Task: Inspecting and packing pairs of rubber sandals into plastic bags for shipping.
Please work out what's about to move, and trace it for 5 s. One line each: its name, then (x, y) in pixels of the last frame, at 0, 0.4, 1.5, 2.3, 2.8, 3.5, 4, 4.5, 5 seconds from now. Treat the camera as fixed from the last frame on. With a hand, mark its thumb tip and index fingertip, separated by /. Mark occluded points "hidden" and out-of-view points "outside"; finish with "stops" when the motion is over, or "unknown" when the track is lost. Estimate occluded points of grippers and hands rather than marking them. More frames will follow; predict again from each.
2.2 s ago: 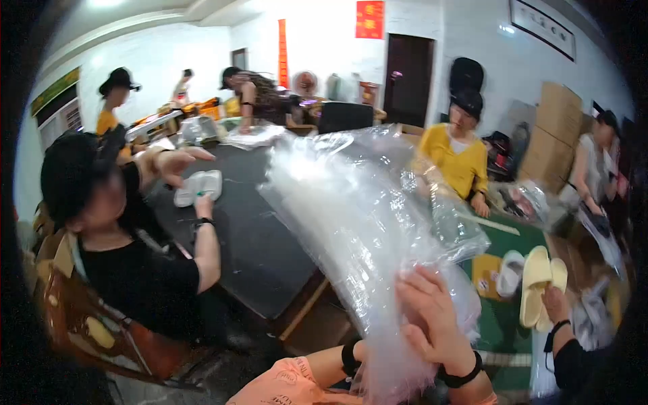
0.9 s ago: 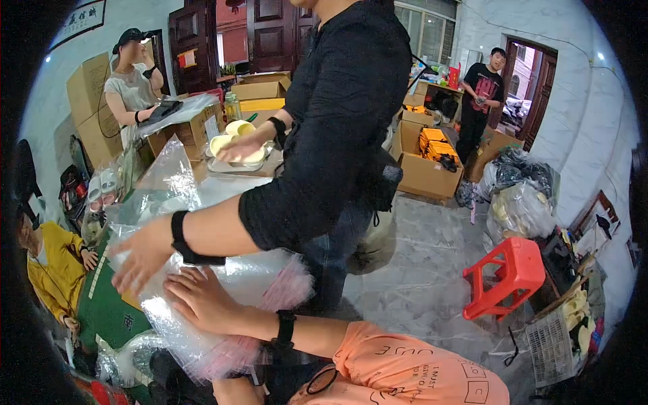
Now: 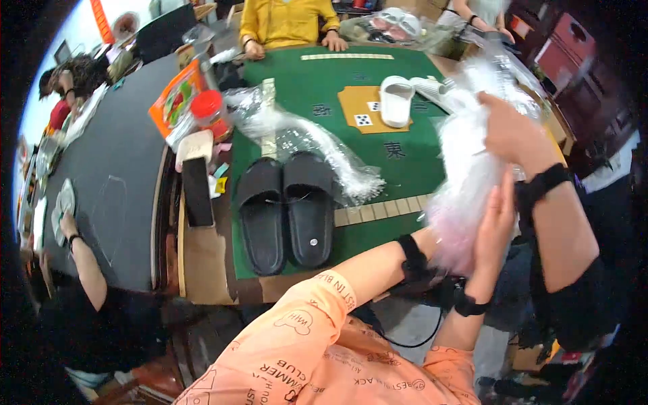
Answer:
thin plastic tie: hidden (289, 200) (286, 165) (282, 148) (282, 144) (280, 142) (281, 143) (284, 142) (274, 144)
left hand: (463, 206)/(468, 204) (381, 198)/(388, 192) (242, 168)/(240, 167) (267, 146)/(265, 148) (281, 147)/(283, 147) (279, 148)/(282, 148) (281, 150)/(282, 151) (289, 150)/(288, 145) (275, 144)/(279, 145)
right hand: (498, 188)/(508, 167) (466, 170)/(476, 157) (331, 159)/(336, 158) (301, 140)/(305, 141) (292, 146)/(293, 148) (294, 144)/(293, 145) (292, 143)/(291, 147) (293, 144)/(294, 147) (288, 148)/(291, 149)

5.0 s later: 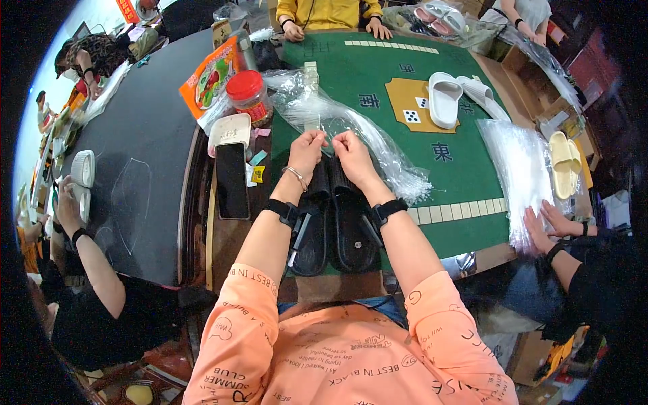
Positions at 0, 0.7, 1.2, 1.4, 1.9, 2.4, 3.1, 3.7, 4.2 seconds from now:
thin plastic tie: (329, 138) (336, 137) (328, 142) (324, 141) (320, 144) (320, 143) (303, 158) (322, 221) hidden
left hand: (322, 134)/(326, 135) (328, 135)/(330, 134) (343, 143)/(343, 141) (340, 142)/(339, 141) (339, 139)/(340, 142) (340, 139)/(341, 143) (323, 141)/(327, 144) (298, 166)/(300, 155) (270, 212)/(272, 200)
right hand: (336, 140)/(338, 141) (335, 139)/(337, 142) (346, 145)/(347, 148) (343, 145)/(347, 146) (342, 144)/(344, 147) (342, 144)/(343, 146) (337, 228)/(327, 226) (377, 313)/(381, 317) (350, 256)/(357, 247)

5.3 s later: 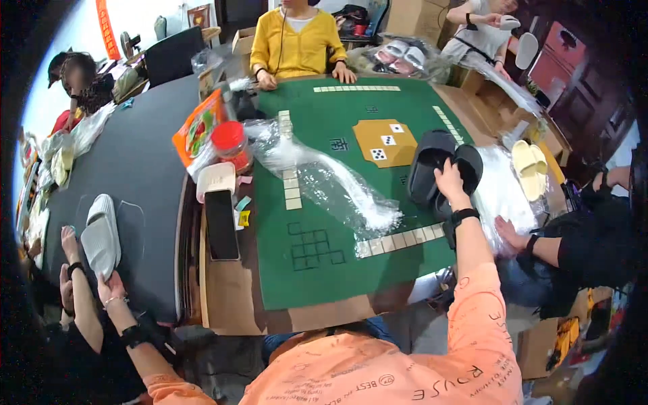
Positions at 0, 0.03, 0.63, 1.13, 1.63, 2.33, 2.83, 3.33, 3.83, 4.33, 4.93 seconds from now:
pair of black sandals: (444, 172) (443, 172) (440, 185) stops
white ribbed sandal: (100, 248) (97, 249) (122, 224) (314, 236) (288, 262) (300, 256) (299, 251) stops
white ribbed sandal: (102, 215) (97, 216) (121, 139) (369, 183) (349, 228) (344, 244) stops
thin plastic tie: hidden hidden hidden hidden hidden hidden (409, 228) (416, 234) (404, 250) (386, 274) (338, 251)
left hand: (100, 268)/(105, 263) (99, 269)/(103, 264) (146, 274)/(148, 263) (294, 269)/(296, 256) (279, 196)/(279, 193) (322, 266)/(305, 240) (329, 266)/(309, 236) (330, 267)/(311, 238) (329, 265)/(313, 237) (369, 278)/(374, 283) (324, 255)/(331, 255)
right hand: (436, 169)/(449, 156) (434, 171)/(447, 158) (358, 208)/(369, 171) (387, 232)/(363, 210) (375, 235)/(368, 230) (367, 257)/(371, 241) (415, 229)/(413, 229) (421, 238)/(421, 241) (469, 346)/(471, 348) (400, 267)/(404, 259) (379, 233)/(383, 218)

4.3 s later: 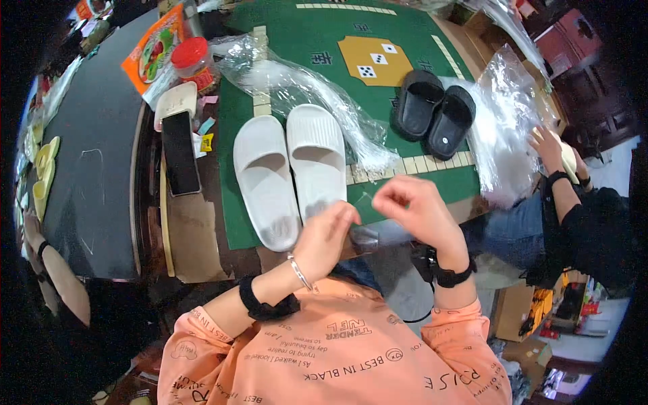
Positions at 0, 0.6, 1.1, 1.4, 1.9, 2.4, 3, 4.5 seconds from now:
white ribbed sandal: (266, 180) (266, 180) (266, 180) (252, 163) (267, 184) (279, 187) (284, 185) (272, 188)
thin plastic tie: (367, 209) (309, 179) (290, 181) (273, 187) (261, 187) (270, 162) (307, 166) (294, 116)
left hand: (346, 213)/(352, 218) (292, 183)/(301, 183) (267, 151)/(271, 144) (251, 106)/(248, 107) (219, 149)/(188, 126) (271, 120)/(267, 119) (282, 118)/(276, 122) (285, 92)/(296, 99)
right hand: (383, 201)/(389, 192) (359, 158)/(365, 141) (302, 202)/(295, 214) (279, 194)/(269, 202) (272, 186)/(262, 188) (267, 162)/(264, 167) (322, 206)/(311, 204) (301, 137)/(305, 129)

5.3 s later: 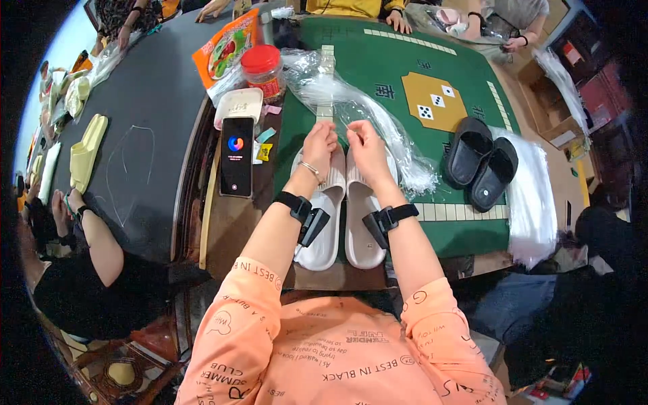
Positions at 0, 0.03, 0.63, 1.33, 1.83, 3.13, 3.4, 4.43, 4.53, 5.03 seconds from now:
thin plastic tie: (340, 128) (339, 128) (343, 128) (345, 130) (345, 131) (348, 133) (346, 132) (352, 136) (353, 137) (342, 138)
left hand: (327, 123)/(335, 125) (327, 123)/(335, 126) (333, 126)/(339, 129) (339, 129)/(342, 128) stops

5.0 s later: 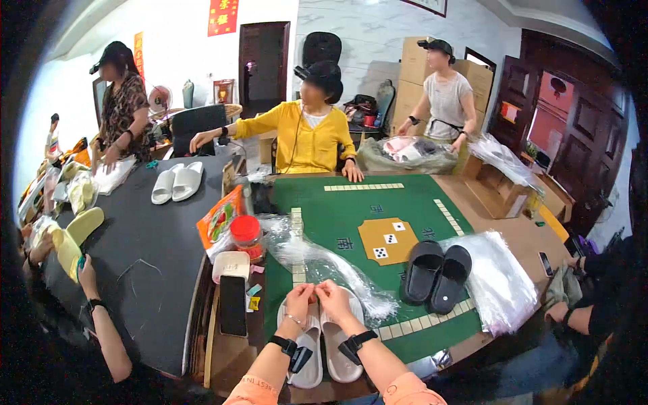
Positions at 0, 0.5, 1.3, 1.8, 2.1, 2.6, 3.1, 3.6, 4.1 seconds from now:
white ribbed sandal: (303, 341) (303, 341) (303, 341) (364, 282) (444, 227) (433, 248) (424, 246) stops
white ribbed sandal: (342, 336) (342, 336) (346, 332) (410, 277) (486, 230) (461, 258) stops
thin plastic tie: (315, 288) (317, 295) (315, 308) hidden hidden hidden hidden hidden hidden
left hand: (311, 286)/(313, 288) (313, 284)/(315, 286) (301, 299)/(303, 292) (271, 330)/(277, 325) (274, 337)/(279, 332) (284, 342)/(284, 333) (288, 344)/(286, 336) (290, 342)/(291, 334) (177, 249)/(176, 247)
right hand: (317, 289)/(320, 289) (331, 302)/(332, 299) (324, 350)/(323, 329) (377, 304)/(388, 281) (443, 250)/(457, 234) (444, 256)/(448, 255) (393, 284)/(398, 285) (338, 301)/(339, 297) (338, 322)/(338, 309)

